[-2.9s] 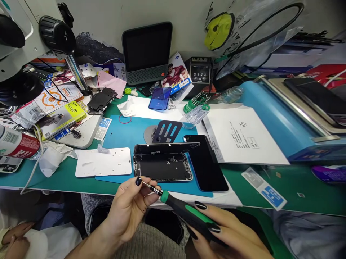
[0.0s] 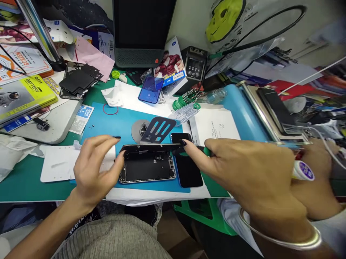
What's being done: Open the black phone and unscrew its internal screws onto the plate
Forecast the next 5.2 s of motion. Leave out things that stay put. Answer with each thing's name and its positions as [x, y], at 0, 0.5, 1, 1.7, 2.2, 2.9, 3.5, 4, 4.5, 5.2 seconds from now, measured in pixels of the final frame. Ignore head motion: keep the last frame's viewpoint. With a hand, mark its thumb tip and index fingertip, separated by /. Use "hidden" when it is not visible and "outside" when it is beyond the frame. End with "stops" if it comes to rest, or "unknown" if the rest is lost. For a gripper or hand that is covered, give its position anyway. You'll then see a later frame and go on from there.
left hand: [121, 152]/[124, 143] [187, 153]/[181, 141] [187, 155]/[188, 146] [183, 155]/[185, 155] [187, 160]/[185, 154] [184, 157]/[184, 152] [183, 156]/[190, 152] [186, 154]/[189, 148] [182, 153]/[187, 153] [186, 160]/[188, 151]
right hand: [185, 142]/[217, 165] [191, 133]/[207, 151] [199, 147]/[205, 150] [197, 154]/[207, 158] [195, 149]/[213, 163] [193, 150]/[212, 164] [195, 154]/[208, 160] [196, 152]/[214, 164] [194, 152]/[211, 160] [196, 149]/[216, 164]

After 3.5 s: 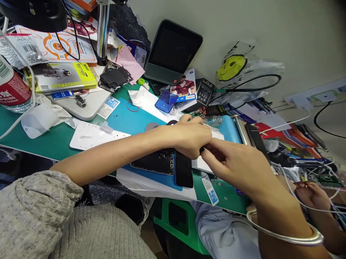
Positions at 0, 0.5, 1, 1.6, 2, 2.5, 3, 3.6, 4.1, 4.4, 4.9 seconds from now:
green and black screwdriver: [202, 150] hidden hidden hidden hidden hidden hidden hidden hidden [191, 149] [188, 149]
left hand: [190, 151]/[194, 150] [192, 150]/[194, 147] [188, 149]/[193, 150] [191, 155]/[194, 149] [190, 151]/[194, 148] [190, 149]/[194, 147] [190, 150]/[194, 147] [190, 148]/[196, 146] [186, 145]/[193, 147] [181, 123]/[192, 113] [88, 145]/[88, 137]
right hand: [201, 149]/[208, 158] [202, 147]/[211, 162] [201, 147]/[210, 158] [202, 145]/[213, 161] stops

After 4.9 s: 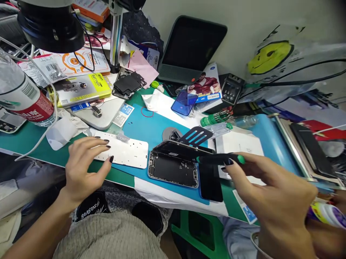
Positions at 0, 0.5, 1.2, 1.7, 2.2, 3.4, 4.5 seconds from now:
green and black screwdriver: [217, 159] [184, 163] hidden hidden [193, 186] [209, 192] [248, 179]
left hand: [106, 156]/[106, 149] [120, 144]/[128, 136] [123, 144]/[126, 141] [136, 150]/[140, 149] [151, 157]/[155, 162] [166, 162]/[168, 168] [162, 151]/[170, 139]
right hand: [227, 159]/[231, 155] [197, 170]/[207, 154] unknown

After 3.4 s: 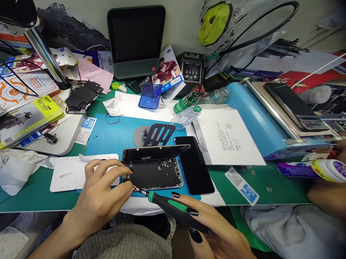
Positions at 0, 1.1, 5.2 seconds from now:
green and black screwdriver: [172, 208] [210, 181] hidden
opened black phone with hinged screen: [153, 170] [153, 170] [171, 171]
left hand: [129, 181]/[131, 188] [123, 169]/[124, 155] [176, 156]/[179, 165]
right hand: [190, 222]/[188, 210] [220, 192]/[228, 176] unknown

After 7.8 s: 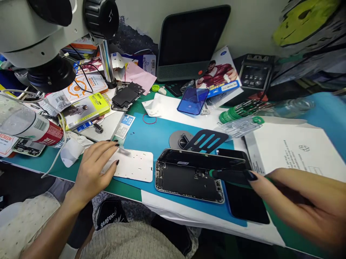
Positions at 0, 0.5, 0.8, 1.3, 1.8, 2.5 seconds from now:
left hand: [113, 159]/[119, 148] [166, 151]/[170, 141] [175, 150]/[182, 149] [170, 167]/[182, 167] [171, 165]/[179, 163] [171, 161]/[177, 162]

